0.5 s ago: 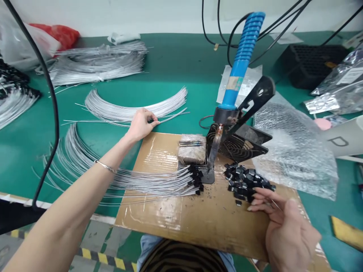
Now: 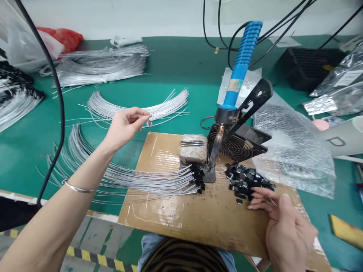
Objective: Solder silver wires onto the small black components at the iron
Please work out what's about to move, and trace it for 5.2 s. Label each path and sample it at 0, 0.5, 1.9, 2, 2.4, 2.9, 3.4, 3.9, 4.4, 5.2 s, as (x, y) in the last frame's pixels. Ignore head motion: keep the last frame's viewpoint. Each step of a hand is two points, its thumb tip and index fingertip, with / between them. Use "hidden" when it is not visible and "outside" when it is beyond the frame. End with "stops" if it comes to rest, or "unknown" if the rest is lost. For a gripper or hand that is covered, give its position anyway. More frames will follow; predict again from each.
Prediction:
pair of silver wires: (123, 121) (132, 157) (147, 165) (149, 165) (154, 165) (157, 166) stops
thin solder wire: (273, 203) (253, 222) (252, 213) (255, 210) (241, 215) (238, 218) (241, 218) (244, 216) (243, 216) (237, 216)
left hand: (151, 119)/(150, 120) (152, 179)/(145, 184) (197, 195)/(191, 204) (196, 193)/(191, 200) (197, 194)/(196, 201) (199, 194)/(198, 203) (199, 198)/(197, 203) (203, 200)/(199, 207) (203, 199)/(199, 203) (200, 196)/(198, 203)
right hand: (284, 195)/(259, 193) (238, 205)/(228, 212) (228, 192)/(224, 204) (243, 190)/(230, 198) (229, 192)/(209, 194) (209, 197)/(204, 194) (210, 200)/(207, 200) (211, 201)/(206, 204) (214, 199)/(206, 202) (214, 197)/(207, 194)

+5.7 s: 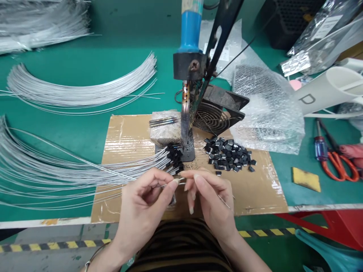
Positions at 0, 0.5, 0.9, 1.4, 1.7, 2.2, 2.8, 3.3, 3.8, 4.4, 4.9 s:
thin solder wire: (217, 195) (217, 196) (217, 195) (217, 195) (218, 195) (222, 191) (218, 192) (217, 192) (221, 192) (260, 193) (246, 196)
left hand: (175, 181)/(176, 189) (173, 182)/(173, 186) (175, 181)/(175, 184) (175, 181)/(177, 184) (175, 183)/(178, 186) (176, 185)/(179, 189) (177, 185)/(179, 184) (177, 184)/(178, 185) (178, 184)/(179, 186) (172, 177)/(173, 175) (174, 175)/(173, 177)
right hand: (196, 178)/(183, 175) (185, 181)/(182, 182) (185, 183)/(181, 181) (185, 182)/(181, 181) (186, 183)/(184, 183) (188, 182)/(186, 187) (191, 179)/(186, 181) (189, 180)/(187, 182) (190, 181)/(188, 185) (242, 173)/(230, 174) (222, 174)/(221, 173)

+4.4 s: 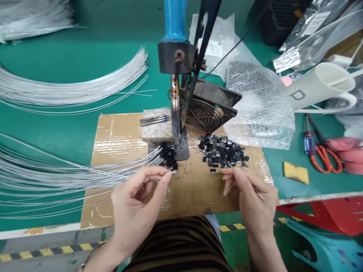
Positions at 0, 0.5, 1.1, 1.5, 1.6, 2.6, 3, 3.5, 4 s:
pair of silver wires: (81, 166) (81, 164) (82, 162) (85, 162) (86, 162) (92, 157) (93, 157) (91, 156) (90, 152)
small black component: (213, 171) (214, 171) (203, 169) (196, 172) (194, 172) (185, 177) (185, 176) (184, 168) (180, 156)
thin solder wire: (253, 189) (239, 192) (235, 188) (230, 190) (229, 190) (222, 190) (222, 188) (209, 182) (208, 181)
left hand: (165, 177)/(166, 175) (167, 175)/(166, 177) (170, 173)/(169, 173) (172, 173)/(169, 181) (173, 173)/(170, 180) (177, 181)/(177, 183) (177, 177)/(177, 181) (177, 169)/(175, 174) (172, 161)/(171, 165)
right hand: (236, 170)/(224, 172) (216, 172)/(216, 171) (204, 171)/(204, 169) (195, 173)/(196, 174) (194, 173)/(195, 176) (185, 173)/(184, 176) (185, 172)/(184, 175) (206, 172)/(195, 153) (198, 166)/(199, 177)

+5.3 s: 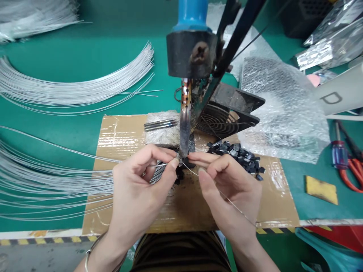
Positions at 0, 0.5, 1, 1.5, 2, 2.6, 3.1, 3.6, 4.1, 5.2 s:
pair of silver wires: (85, 154) (85, 154) (82, 154) (82, 154) (79, 155) (77, 154) (77, 154) stops
thin solder wire: (220, 193) (220, 192) (220, 193) (219, 195) (218, 197) (217, 198) (216, 198) (217, 200) (217, 199) (214, 199)
right hand: (197, 171)/(205, 184) (199, 172)/(207, 186) (198, 172)/(205, 186) (197, 171)/(205, 186) (196, 174)/(204, 188) (196, 175)/(202, 189) (195, 174)/(201, 186) (196, 175)/(201, 187) (195, 176)/(200, 187) (195, 175)/(197, 185)

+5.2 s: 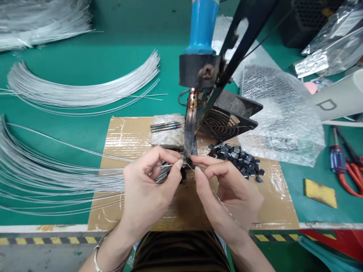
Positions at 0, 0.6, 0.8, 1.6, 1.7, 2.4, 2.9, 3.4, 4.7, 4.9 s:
pair of silver wires: (92, 153) (90, 153) (91, 153) (89, 153) (89, 153) (89, 153) (89, 154) (89, 154) (83, 166) (79, 173)
small black component: (189, 162) (189, 162) (189, 162) (189, 163) (189, 163) (189, 163) (189, 163) (189, 163) (176, 168) (166, 160)
thin solder wire: (216, 196) (216, 196) (216, 196) (216, 197) (216, 197) (216, 198) (217, 198) (217, 199) (279, 180) (282, 185)
left hand: (181, 162)/(181, 167) (180, 163)/(180, 168) (181, 162)/(181, 168) (180, 164)/(181, 169) (180, 164)/(181, 169) (180, 164)/(180, 169) (181, 164)/(181, 169) (180, 164)/(180, 169) (165, 172)/(165, 175) (157, 173)/(162, 172)
right hand: (197, 173)/(200, 182) (196, 175)/(200, 182) (196, 175)/(199, 181) (195, 174)/(198, 180) (195, 175)/(198, 180) (195, 175)/(198, 180) (194, 174)/(198, 179) (195, 174)/(197, 180) (308, 174)/(258, 160) (308, 179)/(260, 166)

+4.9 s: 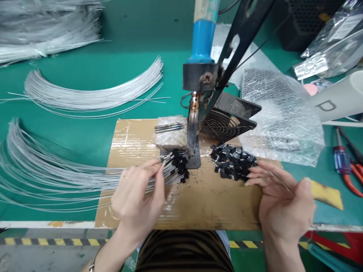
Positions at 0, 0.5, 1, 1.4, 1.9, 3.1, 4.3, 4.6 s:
pair of silver wires: hidden (93, 117) (100, 115) (83, 128) (64, 161) (73, 185) (94, 169) (95, 169)
thin solder wire: (283, 184) (279, 183) (273, 180) (269, 181) (272, 185) (210, 213) (218, 203) (219, 203)
left hand: (161, 171)/(166, 170) (132, 129)/(131, 129) (140, 104)/(134, 104) (127, 113)/(125, 114) (119, 165)/(114, 172) (138, 190)/(134, 197) (181, 185)/(176, 193) (181, 185)/(178, 194)
right hand: (309, 177)/(261, 166) (299, 176)/(260, 170) (286, 173)/(256, 171) (279, 171)/(253, 171) (279, 173)/(254, 172) (185, 196)/(184, 207) (188, 189)/(181, 187) (188, 188)/(184, 188)

